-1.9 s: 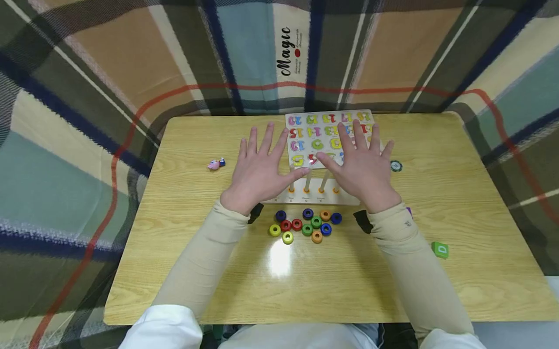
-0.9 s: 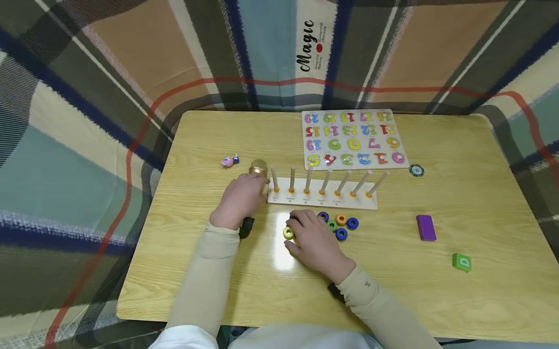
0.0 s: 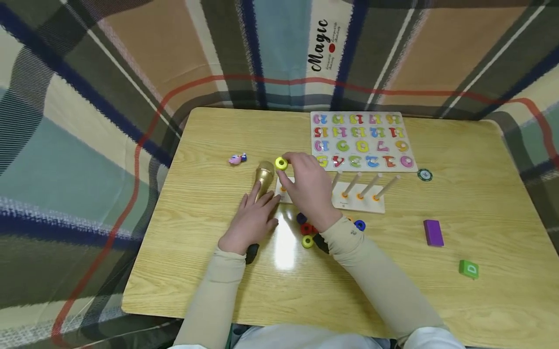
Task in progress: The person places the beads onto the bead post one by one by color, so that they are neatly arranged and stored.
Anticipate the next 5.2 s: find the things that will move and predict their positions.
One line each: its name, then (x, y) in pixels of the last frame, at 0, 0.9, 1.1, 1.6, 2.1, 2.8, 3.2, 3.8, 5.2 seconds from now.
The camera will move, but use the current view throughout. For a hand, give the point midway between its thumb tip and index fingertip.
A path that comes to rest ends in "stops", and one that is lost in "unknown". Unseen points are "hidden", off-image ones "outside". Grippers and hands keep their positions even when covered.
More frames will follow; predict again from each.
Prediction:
yellow bead: (281, 163) (285, 187) stops
yellow bead: (307, 241) (307, 241) (307, 241) (308, 242) (303, 215) (284, 161) (285, 183) stops
dark purple bead: (301, 218) (301, 218) (301, 218) (301, 218) (301, 218) (301, 218) (301, 218) (302, 216) (302, 187)
gold microphone: (261, 185) (234, 200) stops
left hand: (273, 208) (273, 193) stops
right hand: (277, 163) (299, 187) (298, 213) (300, 246) (296, 217) (276, 162) (288, 162) (296, 213) (309, 164)

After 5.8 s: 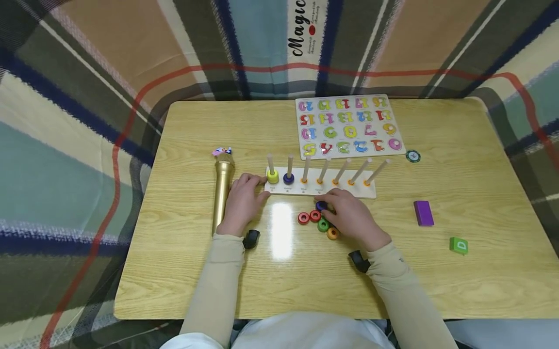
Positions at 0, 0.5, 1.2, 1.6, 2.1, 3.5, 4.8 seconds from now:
dark purple bead: (321, 206) (321, 205) (293, 154) (289, 166) (290, 175) stops
red bead: (314, 215) (314, 215) (314, 215) (314, 215) (314, 215) (309, 156) (305, 180)
red bead: (303, 218) (303, 218) (303, 218) (303, 218) (303, 218) (303, 218) (309, 201)
right hand: (313, 204) (315, 205) (290, 156) (288, 155) (302, 187) (302, 156) (302, 200)

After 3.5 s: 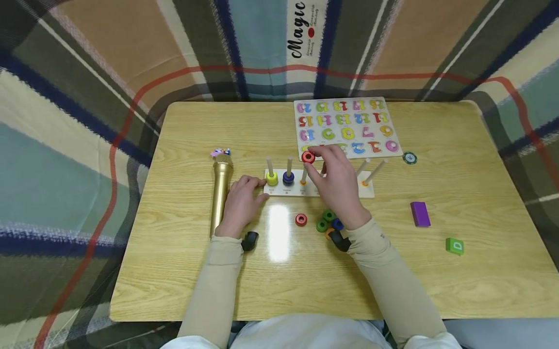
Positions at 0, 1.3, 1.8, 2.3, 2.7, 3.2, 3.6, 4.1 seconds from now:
red bead: (308, 157) (304, 181) stops
red bead: (300, 219) (308, 202) (310, 157) (305, 176) stops
orange bead: hidden hidden hidden hidden (338, 209) (339, 207) (339, 199) (332, 158)
right hand: (301, 156) (301, 201) (304, 158) (306, 157) (322, 180) (332, 207) (334, 199) (328, 159)

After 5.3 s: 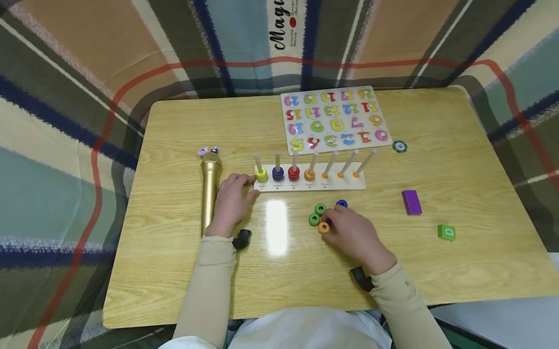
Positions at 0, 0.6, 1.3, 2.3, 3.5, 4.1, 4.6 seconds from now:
orange bead: (323, 227) (328, 160) (311, 171) stops
green bead: (321, 208) (321, 208) (321, 208) (335, 186) (327, 174) stops
green bead: (314, 219) (314, 219) (314, 219) (314, 219) (314, 219) (330, 196) (341, 151)
right hand: (317, 230) (323, 163) (320, 159) (329, 186) (318, 183) (324, 198) (338, 152)

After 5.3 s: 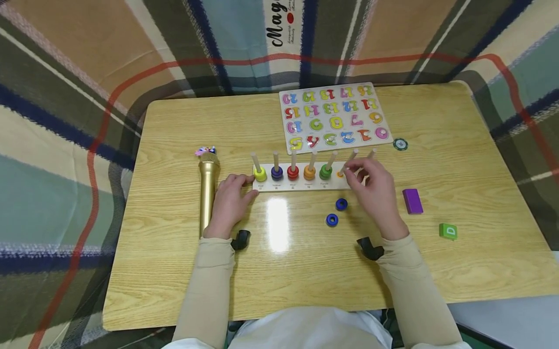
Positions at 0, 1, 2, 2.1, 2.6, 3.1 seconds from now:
blue bead: (341, 204) (357, 189) (358, 148) (352, 154) (341, 173) (341, 173)
blue bead: (332, 220) (332, 220) (332, 220) (332, 220) (332, 220) (349, 199)
right hand: (339, 171) (350, 188) (354, 147) (354, 147) (333, 190) (338, 202)

